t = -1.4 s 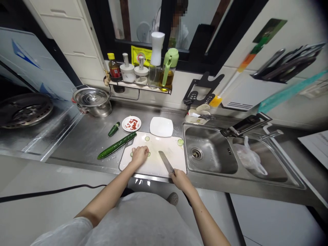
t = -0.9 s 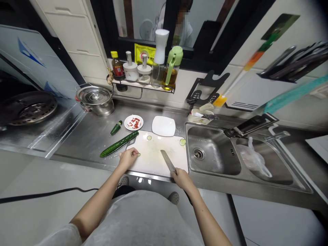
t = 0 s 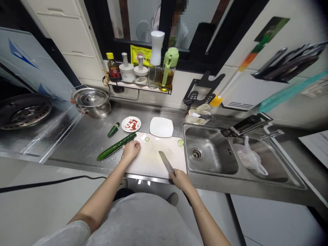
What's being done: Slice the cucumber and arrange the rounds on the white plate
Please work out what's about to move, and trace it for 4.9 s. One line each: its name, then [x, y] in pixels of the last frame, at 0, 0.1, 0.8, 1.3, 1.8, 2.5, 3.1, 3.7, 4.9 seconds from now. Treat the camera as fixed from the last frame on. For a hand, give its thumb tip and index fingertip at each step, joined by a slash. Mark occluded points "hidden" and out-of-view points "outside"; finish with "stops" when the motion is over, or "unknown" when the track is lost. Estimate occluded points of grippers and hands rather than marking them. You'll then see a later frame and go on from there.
kitchen knife with black handle: [167, 164] [167, 164] [167, 164] [167, 164] [167, 163] [159, 166] [155, 166] [153, 166] [152, 165]
thin cucumber slice: [147, 139] [147, 139] [147, 139] [149, 149] [144, 155] stops
left hand: [139, 146]/[140, 145] [142, 144]/[142, 141] [146, 139]/[148, 139] [148, 148]/[148, 146] [141, 153]/[143, 152] stops
right hand: [172, 173]/[171, 176] [171, 173]/[171, 176] [172, 174]/[171, 176] [171, 174]/[171, 176] [171, 173]/[171, 175] [165, 174]/[165, 175] [162, 174]/[161, 175] [161, 176]/[159, 176] [159, 176]/[158, 174]

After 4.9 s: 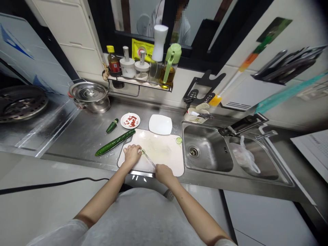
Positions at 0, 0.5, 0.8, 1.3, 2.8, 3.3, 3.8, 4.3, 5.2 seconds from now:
kitchen knife with black handle: [151, 161] [154, 165] [154, 165] [159, 163] [179, 160] [180, 155] [181, 155] [180, 152] [180, 152]
thin cucumber slice: [143, 151] [143, 152] [143, 151] [144, 152] [133, 152] stops
left hand: [140, 151]/[141, 150] [140, 151]/[141, 149] [140, 151]/[141, 149] [141, 151]/[142, 150] [135, 153]/[137, 150] [136, 151]/[136, 147] [147, 135]/[146, 130] [150, 127]/[150, 124] [150, 126]/[149, 129]
right hand: [158, 172]/[156, 170] [161, 174]/[159, 174] [161, 174]/[159, 174] [164, 171]/[164, 173] [178, 158]/[179, 157] [178, 157]/[183, 155] [179, 150]/[183, 148] [173, 129]/[174, 128] [176, 128]/[177, 129]

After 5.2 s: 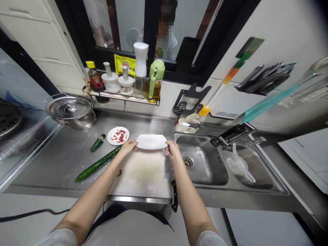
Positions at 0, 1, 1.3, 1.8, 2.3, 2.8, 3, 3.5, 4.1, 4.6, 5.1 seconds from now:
white square plate: [152, 142] [143, 170] stops
thin cucumber slice: [119, 172] hidden hidden hidden [117, 174] [117, 172] [116, 172] [131, 172] [138, 173] [140, 172] [140, 170]
left hand: [137, 142]/[137, 145] [128, 174]/[127, 172] [127, 175]/[127, 172] [127, 176]/[128, 171] [119, 175]/[119, 172] [114, 171]/[114, 169] [115, 171]/[115, 171] [131, 171]/[131, 167] [136, 171]/[138, 167] [137, 170]/[140, 166] [138, 167]/[137, 165]
right hand: [165, 143]/[166, 143] [158, 174]/[159, 170] [158, 175]/[158, 170] [159, 175]/[158, 171] [160, 174]/[160, 168] [158, 175]/[157, 170] [154, 171]/[153, 167] [135, 170]/[133, 170] [139, 170]/[139, 172] [140, 171]/[140, 173] [143, 166]/[143, 169]

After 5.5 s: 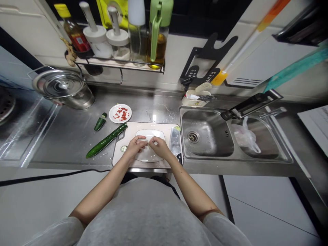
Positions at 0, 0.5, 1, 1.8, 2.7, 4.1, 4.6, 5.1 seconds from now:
thin cucumber slice: [147, 144] [148, 142] [149, 135] stops
thin cucumber slice: hidden hidden hidden hidden hidden [125, 148] [128, 148] [140, 149]
left hand: [148, 141]/[145, 138] [149, 140]/[147, 134] [148, 134]/[149, 129] [149, 133]/[150, 131] [149, 132]/[149, 129] [123, 149]/[122, 148] [128, 147]/[127, 145] [140, 149]/[139, 143]
right hand: [150, 143]/[150, 146] [151, 141]/[151, 144] [152, 135]/[152, 138] [151, 137]/[151, 137] [152, 137]/[152, 136] [163, 145]/[161, 144] [153, 146]/[151, 144] [141, 148]/[142, 149]

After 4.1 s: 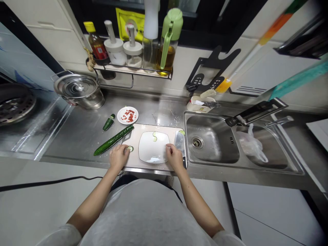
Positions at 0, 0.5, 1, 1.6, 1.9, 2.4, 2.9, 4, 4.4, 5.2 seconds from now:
thin cucumber slice: [130, 148] [134, 148] [146, 149] [150, 152] [150, 152] [150, 151] [151, 151] [155, 138] [155, 137] [155, 134]
left hand: [129, 149]/[128, 148] [134, 146]/[133, 145] [146, 148]/[145, 143] [148, 149]/[149, 142] [147, 149]/[150, 144] [148, 148]/[147, 145] [151, 149]/[148, 142] [152, 138]/[152, 137] stops
right hand: [167, 147]/[165, 146] [158, 147]/[156, 146] [148, 148]/[148, 149] [149, 148]/[150, 151] [151, 150]/[150, 152] [153, 148]/[153, 150] [153, 149]/[153, 151] [158, 137]/[156, 138] [158, 135]/[157, 136] [159, 135]/[158, 136]

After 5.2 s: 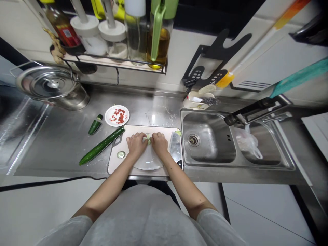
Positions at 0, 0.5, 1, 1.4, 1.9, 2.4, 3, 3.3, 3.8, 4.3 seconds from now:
thin cucumber slice: [121, 154] [121, 154] [121, 154] [121, 154] [121, 155] [121, 153] [121, 154] [121, 153] [122, 153] [141, 149]
left hand: [146, 139]/[146, 138] [146, 139]/[145, 139] [141, 138]/[141, 138] [125, 154]/[126, 152] [117, 156]/[117, 153] [119, 156]/[117, 153] [117, 155]/[117, 153] [117, 154]/[118, 154] [120, 152]/[121, 149] [138, 148]/[137, 143]
right hand: [153, 137]/[153, 137] [155, 138]/[156, 138] [158, 138]/[157, 138] [166, 146]/[163, 146] [164, 155]/[161, 154] [161, 159]/[159, 158] [160, 161]/[157, 159] [158, 161]/[155, 160] [147, 155]/[145, 153] [145, 147]/[143, 149]

